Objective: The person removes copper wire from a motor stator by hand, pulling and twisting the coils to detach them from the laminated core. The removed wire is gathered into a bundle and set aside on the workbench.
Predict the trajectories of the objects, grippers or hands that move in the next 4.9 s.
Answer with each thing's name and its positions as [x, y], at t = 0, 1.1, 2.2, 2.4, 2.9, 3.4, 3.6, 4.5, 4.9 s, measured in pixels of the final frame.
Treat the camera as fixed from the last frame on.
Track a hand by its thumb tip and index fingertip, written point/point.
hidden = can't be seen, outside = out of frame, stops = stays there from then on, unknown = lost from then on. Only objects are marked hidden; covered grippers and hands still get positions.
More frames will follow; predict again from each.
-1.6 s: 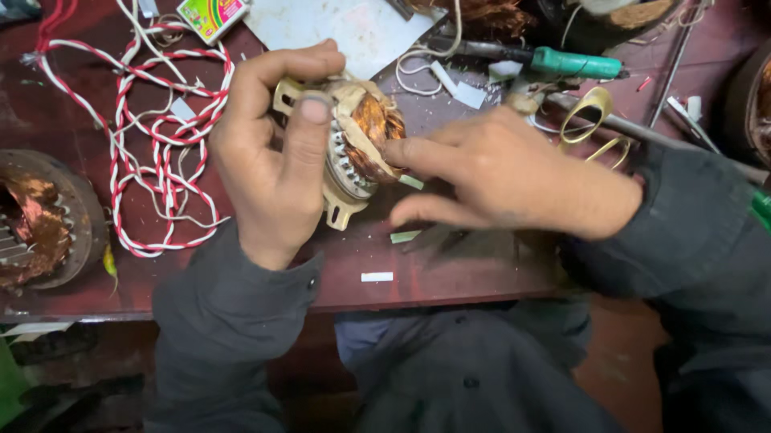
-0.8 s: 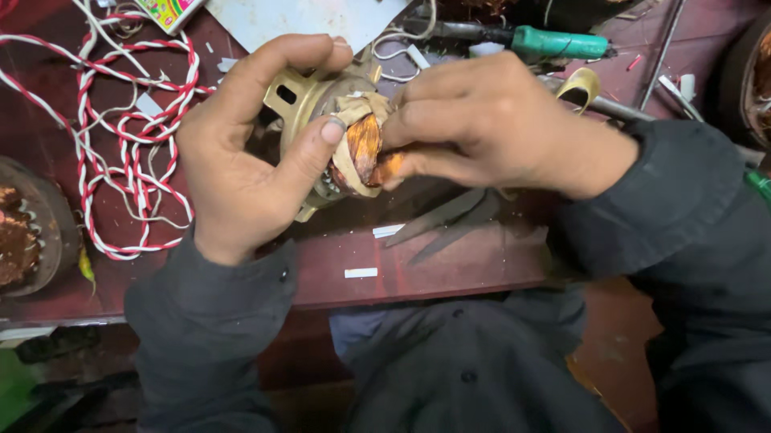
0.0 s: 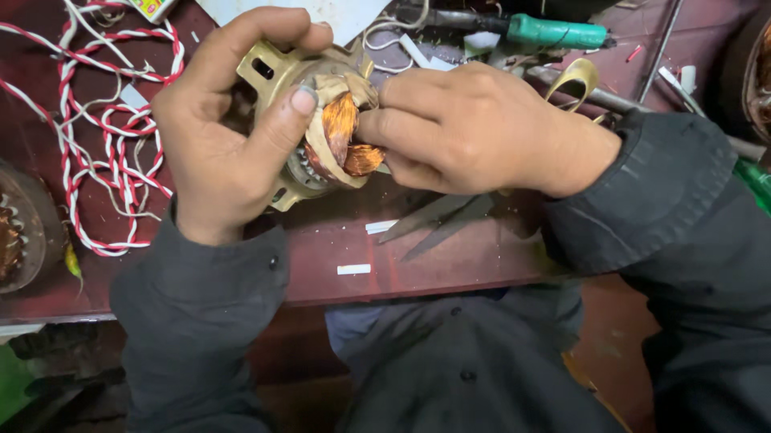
motor stator with brass flange and copper coils: [311, 123] [311, 123] [308, 115] [297, 108] [319, 95] [348, 102] [351, 91] [332, 107] [343, 110]
left hand: [305, 89]/[292, 17] [297, 83]/[286, 15] [302, 91]/[274, 26] [261, 74]/[248, 37] [227, 100]/[239, 41] [367, 136]/[317, 90] [366, 128]/[310, 58] [340, 118]/[289, 49] [308, 109]/[296, 71]
right hand: [391, 152]/[358, 122] [379, 159]/[356, 123] [367, 156]/[375, 121] [377, 139]/[345, 104] [409, 132]/[384, 80] [437, 66]/[404, 43] [437, 66]/[419, 34] [381, 105]/[415, 105] [384, 117]/[426, 137]

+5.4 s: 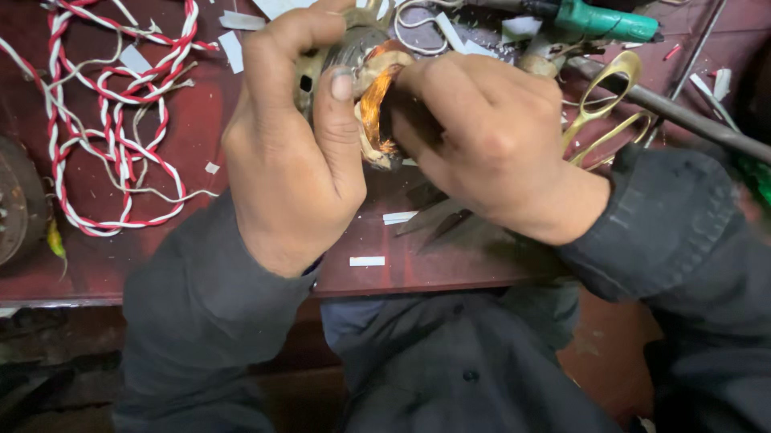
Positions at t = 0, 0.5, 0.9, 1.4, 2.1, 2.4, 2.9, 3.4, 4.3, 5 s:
motor stator with brass flange and copper coils: [359, 87] [361, 84] [363, 84] [360, 79] [355, 87] [350, 80] [379, 89] [378, 81] [392, 93] [397, 108]
left hand: [325, 87]/[319, 43] [333, 66]/[321, 36] [343, 75]/[332, 38] [323, 70]/[319, 28] [340, 72]/[319, 17] [331, 71]/[313, 12] [293, 35]/outside [342, 73]/[348, 20] [343, 78]/[357, 40] [371, 109]/[373, 55]
right hand: [406, 106]/[408, 88] [430, 103]/[402, 72] [427, 130]/[405, 83] [419, 109]/[397, 83] [415, 133]/[398, 101] [411, 129]/[387, 85] [442, 99]/[458, 79] [455, 97]/[449, 63] [434, 93]/[427, 69] [448, 100]/[451, 75]

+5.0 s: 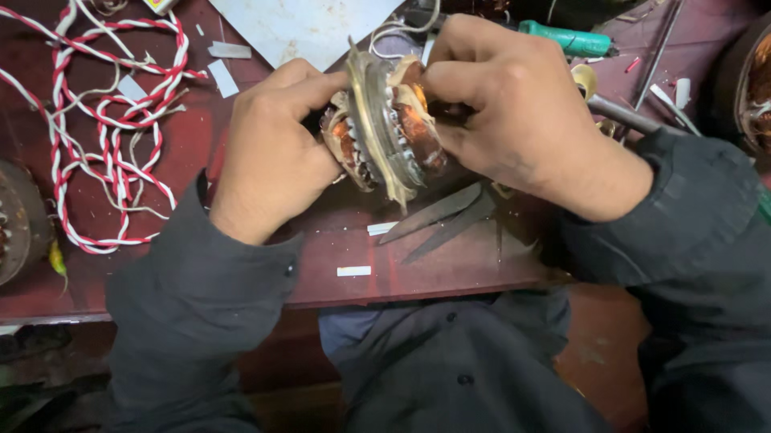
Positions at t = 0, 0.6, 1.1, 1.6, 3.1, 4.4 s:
motor stator with brass flange and copper coils: [382, 126] [388, 130] [373, 118] [381, 127] [380, 124] [374, 144]
left hand: [358, 128]/[357, 78] [354, 118]/[316, 95] [347, 106]/[307, 87] [349, 106]/[306, 114] [350, 127]/[325, 117] [340, 125]/[310, 83]
right hand: [430, 117]/[431, 94] [439, 130]/[457, 105] [405, 124]/[409, 101] [426, 126]/[422, 96] [410, 114]/[420, 93] [418, 150]/[413, 120]

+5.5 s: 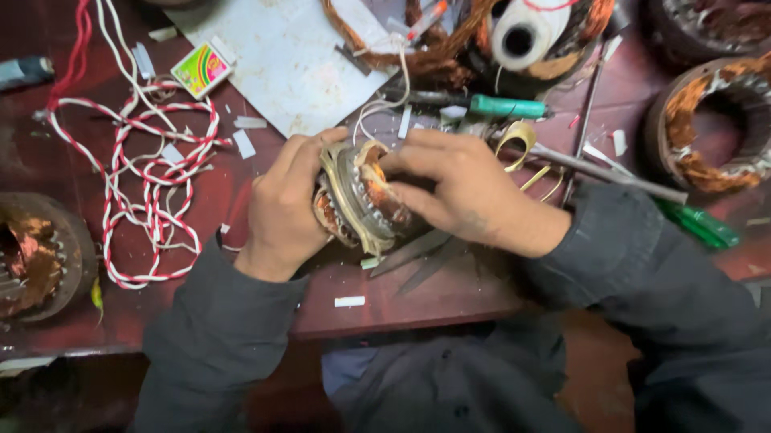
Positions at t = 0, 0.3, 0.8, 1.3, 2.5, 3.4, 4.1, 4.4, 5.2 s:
motor stator with brass flange and copper coils: [359, 196] [360, 196] [330, 167] [336, 144] [343, 138] [347, 151] [353, 138] [351, 140] [351, 130]
left hand: [346, 172]/[340, 133] [356, 189]/[340, 134] [336, 168]/[274, 143] [327, 182]/[287, 140] [309, 116]/[298, 110] [335, 141]/[310, 125] [329, 125]/[310, 118] [330, 125]/[310, 114] [327, 114]/[309, 109]
right hand: [393, 193]/[379, 166] [392, 189]/[382, 164] [386, 178]/[382, 138] [387, 170]/[362, 136] [364, 211]/[362, 172] [373, 203]/[380, 194] [375, 188]/[379, 171] [391, 194]/[387, 178] [417, 162]/[409, 156]

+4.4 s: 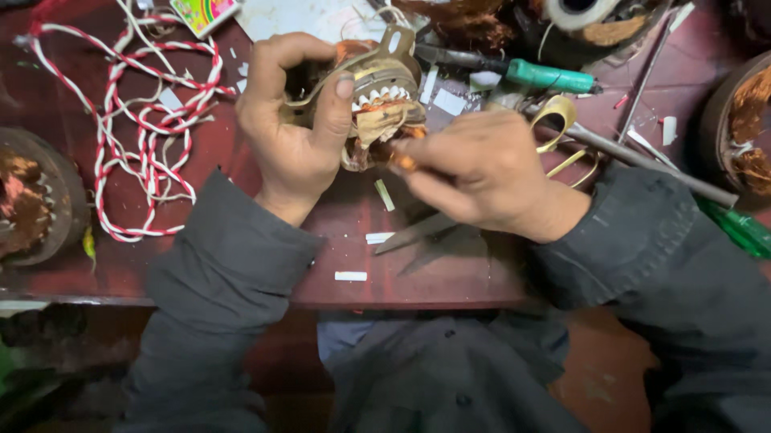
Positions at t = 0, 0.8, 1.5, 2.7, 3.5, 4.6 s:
motor stator with brass flange and copper coils: [367, 96] [368, 84] [362, 83] [360, 73] [353, 65] [349, 80]
left hand: [343, 76]/[320, 60] [341, 61]/[320, 52] [343, 40]/[323, 38] [361, 38]/[340, 28] [343, 26]/[313, 9] [338, 65]/[326, 27]
right hand: [408, 165]/[405, 146] [444, 131]/[434, 122] [391, 140]/[406, 120] [399, 149]/[391, 126] [380, 191]/[384, 135] [415, 138]/[422, 116]

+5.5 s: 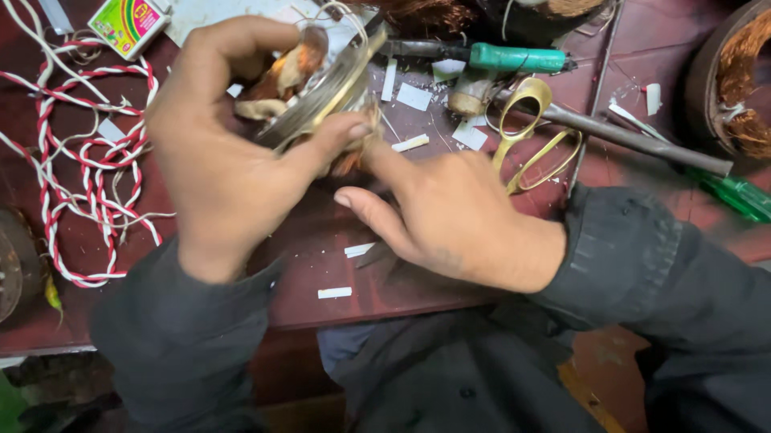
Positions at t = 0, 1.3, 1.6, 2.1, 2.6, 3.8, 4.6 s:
motor stator with brass flange and copper coils: [316, 94] [309, 66] [291, 52] [290, 58] [296, 67] [281, 66] [284, 75]
left hand: [354, 119]/[287, 48] [308, 36]/[272, 10] [265, 13]/[249, 8] [286, 42]/outside [291, 36]/[250, 3] [264, 26]/[228, 8] [261, 79]/[200, 5]
right hand: [343, 204]/[365, 141] [380, 134]/[382, 128] [364, 130]/[374, 110] [350, 159]/[345, 123] [380, 159]/[373, 144] [403, 109]/[394, 103] [347, 188]/[370, 125]

